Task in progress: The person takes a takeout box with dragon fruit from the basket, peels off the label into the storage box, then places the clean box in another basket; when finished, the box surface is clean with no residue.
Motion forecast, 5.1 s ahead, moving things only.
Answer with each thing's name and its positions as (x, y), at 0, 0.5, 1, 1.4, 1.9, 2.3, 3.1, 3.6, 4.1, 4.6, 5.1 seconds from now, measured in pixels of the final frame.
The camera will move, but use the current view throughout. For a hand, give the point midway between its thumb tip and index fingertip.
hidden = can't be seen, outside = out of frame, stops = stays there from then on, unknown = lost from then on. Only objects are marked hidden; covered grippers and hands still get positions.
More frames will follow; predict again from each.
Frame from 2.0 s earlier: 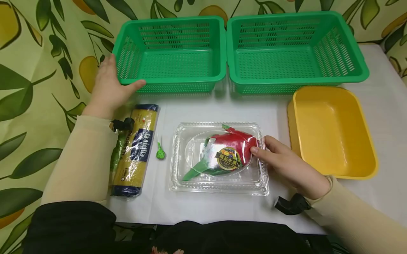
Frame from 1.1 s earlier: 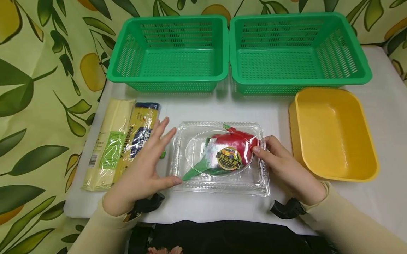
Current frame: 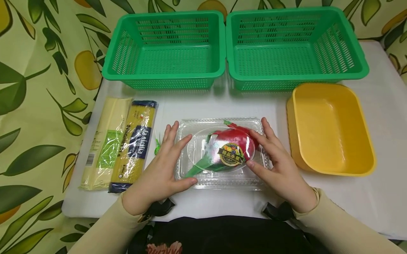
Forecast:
round black and gold label sticker: (231, 155) (231, 155) (230, 155) (230, 155) (230, 156) (229, 156) (230, 161) (235, 156) (245, 149) (266, 141) (304, 136)
right hand: (251, 148) (252, 165) (247, 161) (246, 158) (249, 158) (248, 159) (249, 159) (255, 156) (265, 152) (289, 145) (329, 136)

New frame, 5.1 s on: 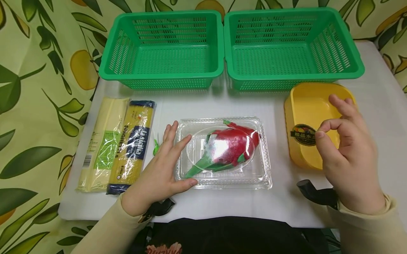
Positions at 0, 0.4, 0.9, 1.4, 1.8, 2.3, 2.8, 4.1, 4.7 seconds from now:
round black and gold label sticker: (303, 135) hidden hidden hidden hidden hidden hidden hidden (286, 138)
right hand: (327, 135) (345, 129) (299, 150) (281, 161) (278, 167) (277, 168) (272, 164) (276, 161) (299, 145)

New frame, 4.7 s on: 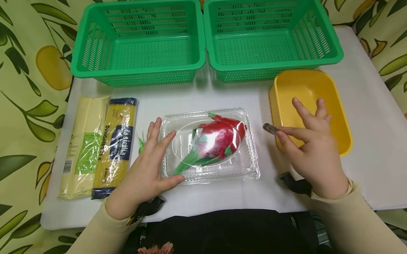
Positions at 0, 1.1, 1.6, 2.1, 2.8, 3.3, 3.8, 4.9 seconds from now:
clear plastic box with dragon fruit: (210, 145) (210, 145) (210, 145) (210, 145) (209, 145) (209, 146) (210, 144) (260, 66)
round black and gold label sticker: (270, 128) (295, 113) (290, 118) stops
right hand: (283, 134) (307, 113) (300, 111) (278, 116) (247, 143) (246, 144) (247, 145) (309, 61)

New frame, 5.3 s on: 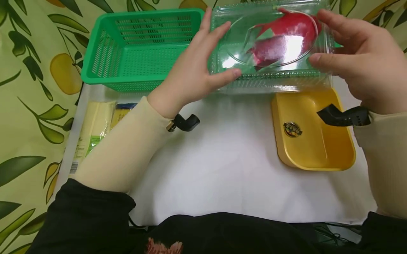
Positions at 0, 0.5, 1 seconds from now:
clear plastic box with dragon fruit: (272, 47) (286, 28) (284, 26)
left hand: (238, 45) (255, 18) (258, 17)
right hand: (321, 36) (326, 7) (320, 8)

